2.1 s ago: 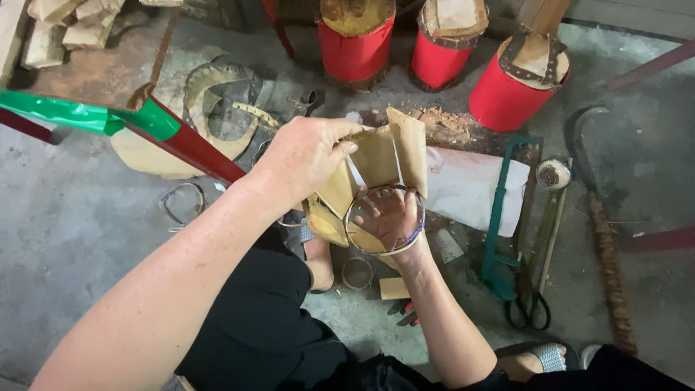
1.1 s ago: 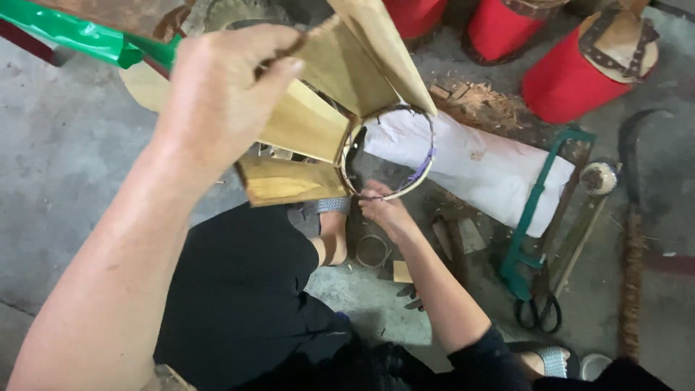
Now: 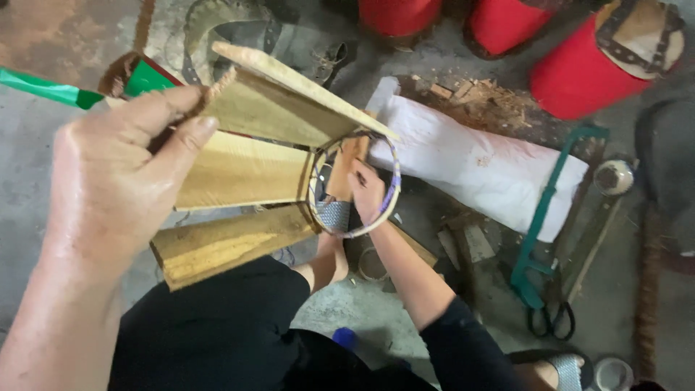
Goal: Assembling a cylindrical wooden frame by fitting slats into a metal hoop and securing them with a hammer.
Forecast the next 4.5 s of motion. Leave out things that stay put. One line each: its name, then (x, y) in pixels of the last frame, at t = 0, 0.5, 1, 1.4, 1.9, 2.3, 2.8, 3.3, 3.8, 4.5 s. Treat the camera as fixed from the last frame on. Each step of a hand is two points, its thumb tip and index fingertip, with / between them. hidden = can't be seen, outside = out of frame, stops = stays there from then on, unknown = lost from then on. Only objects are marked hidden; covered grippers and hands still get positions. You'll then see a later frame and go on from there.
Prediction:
wooden slat frame with hoop: (277, 165) (338, 175) (432, 144) (453, 142) (456, 149) (457, 148) (468, 143) (472, 144) (455, 137) (468, 124)
brown wooden slat: (346, 168) (465, 178) (505, 160) (509, 154) (494, 152) (480, 144) (489, 138) (486, 141) (487, 142) (478, 138)
left hand: (205, 124)/(202, 91) (301, 127)/(300, 98) (415, 105)/(418, 94) (451, 96)/(443, 102) (451, 95)/(445, 102) (458, 91)/(451, 96) (479, 82)/(468, 91) (498, 87)/(482, 86) (467, 77)/(453, 84) (488, 71)/(465, 78)
right hand: (353, 176)/(352, 164) (470, 195)/(462, 189) (476, 194)/(487, 183) (482, 185)/(493, 171) (468, 182)/(468, 176) (462, 182)/(462, 167) (473, 174)/(476, 155) (476, 174)/(486, 153) (466, 184)/(489, 161) (467, 175)/(456, 175)

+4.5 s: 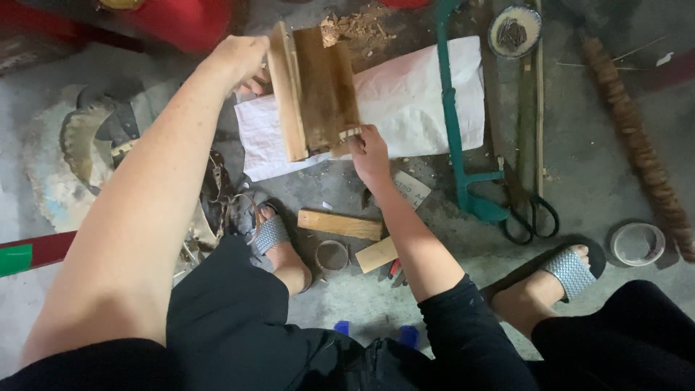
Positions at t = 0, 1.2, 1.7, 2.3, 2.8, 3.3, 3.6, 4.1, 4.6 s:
wooden slat frame with hoop: (308, 92) (323, 86) (325, 95) (329, 98) (335, 98) (336, 98) (337, 99) (338, 99) (332, 103)
brown wooden slat: (341, 91) (345, 131) (352, 130) (349, 142) (350, 141) (354, 138) (354, 138) (350, 132) (346, 135)
left hand: (264, 42)/(267, 56) (325, 144)/(318, 145) (330, 143)/(333, 141) (324, 146)/(322, 136) (323, 146)/(319, 134) (330, 144)/(332, 140) (333, 146)/(335, 143) (328, 137)/(331, 149) (321, 144)/(326, 137)
right hand: (353, 134)/(348, 138) (358, 126)/(361, 129) (375, 140)/(371, 117) (372, 128)/(374, 119) (366, 124)/(374, 119) (368, 122)/(369, 122) (368, 123)/(370, 124) (366, 127)/(364, 127) (358, 143)/(363, 125)

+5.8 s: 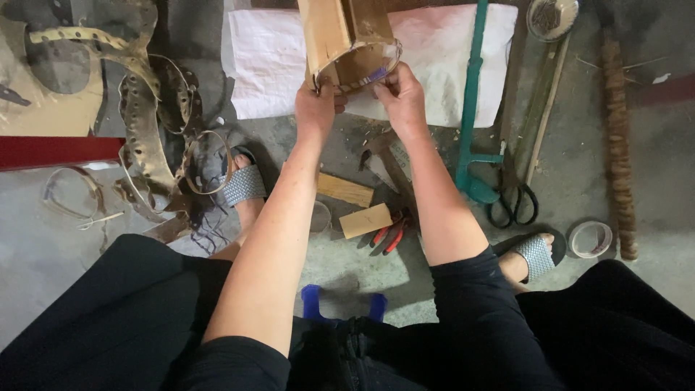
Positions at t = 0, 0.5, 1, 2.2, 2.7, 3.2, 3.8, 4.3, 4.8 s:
left hand: (325, 79)/(333, 83) (328, 77)/(332, 82) (327, 78)/(333, 85) (326, 79)/(331, 80) (331, 80)/(334, 85) (347, 82)/(333, 76) stops
right hand: (376, 85)/(381, 72) (380, 68)/(387, 66) (378, 67)/(382, 62) (382, 69)/(384, 71) (381, 72)/(387, 76) (380, 71)/(385, 73) (380, 73)/(386, 77) stops

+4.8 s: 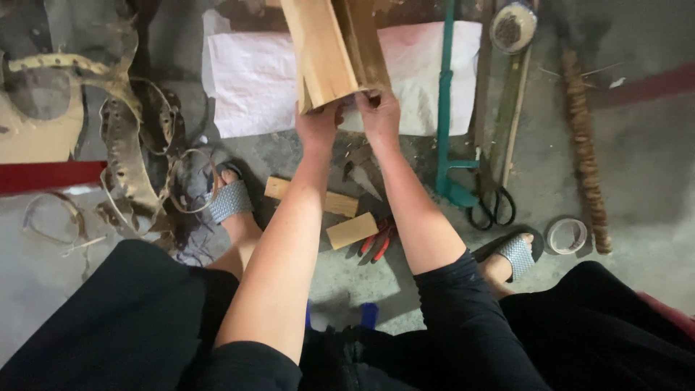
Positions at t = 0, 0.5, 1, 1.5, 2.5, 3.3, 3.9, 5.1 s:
wooden slat frame with hoop: (337, 52) (329, 48) (328, 47) (323, 36) (320, 43) (321, 40) (344, 30) (348, 33)
left hand: (330, 97)/(318, 98) (331, 95)/(329, 96) (331, 92)/(331, 101) (330, 92)/(324, 97) (336, 97)/(329, 101) (335, 100)/(332, 95) (341, 91)/(330, 91) (340, 88)/(326, 93)
right hand: (357, 93)/(366, 98) (357, 85)/(364, 87) (358, 85)/(365, 86) (355, 87)/(365, 86) (518, 31)/(517, 36) (500, 59)/(502, 49) (368, 105)/(364, 98) (366, 91)/(359, 90)

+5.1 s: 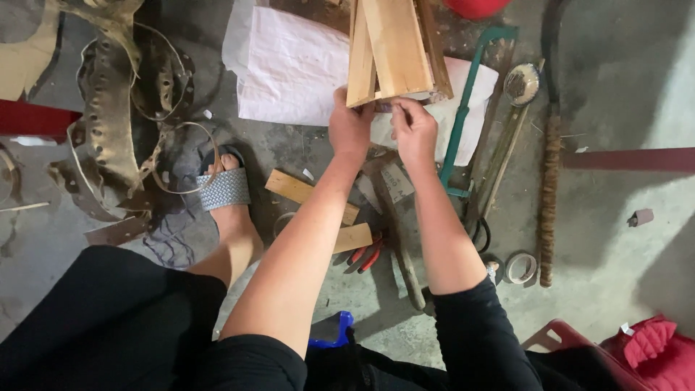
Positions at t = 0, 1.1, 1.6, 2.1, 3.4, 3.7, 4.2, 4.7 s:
wooden slat frame with hoop: (395, 49) (391, 56) (390, 59) (387, 60) (389, 64) stops
small metal nail: (390, 102) (392, 113) (392, 114) (400, 116) stops
right hand: (397, 109)/(391, 106) (400, 124)/(395, 122) (399, 126)/(395, 121) (412, 113)/(408, 113) (410, 119)/(403, 116) stops

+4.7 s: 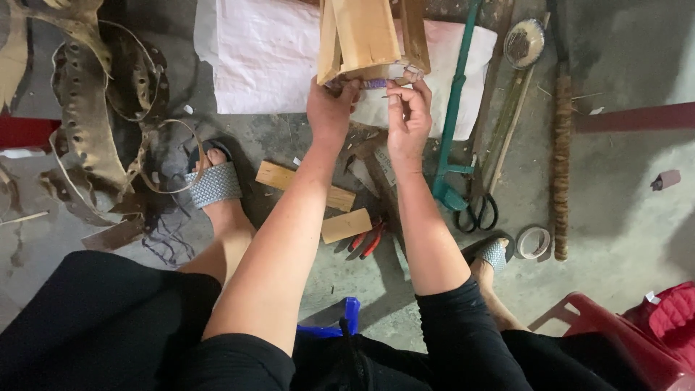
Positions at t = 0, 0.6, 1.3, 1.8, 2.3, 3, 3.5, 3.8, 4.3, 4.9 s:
small metal nail: (387, 97) (374, 88) hidden hidden hidden hidden hidden hidden hidden hidden
left hand: (357, 81)/(340, 78) (352, 84)/(336, 74) (352, 83)/(337, 75) (345, 92)/(329, 86) (365, 101)/(362, 99) (369, 92)/(366, 86) stops
right hand: (395, 96)/(389, 94) (383, 94)/(378, 86) (372, 82)/(368, 80) (368, 82)/(367, 81) (373, 88)/(375, 90) (373, 88)/(370, 87) (373, 90)/(373, 99) (375, 89)/(373, 96) (373, 88)/(371, 95) (372, 89)/(371, 90)

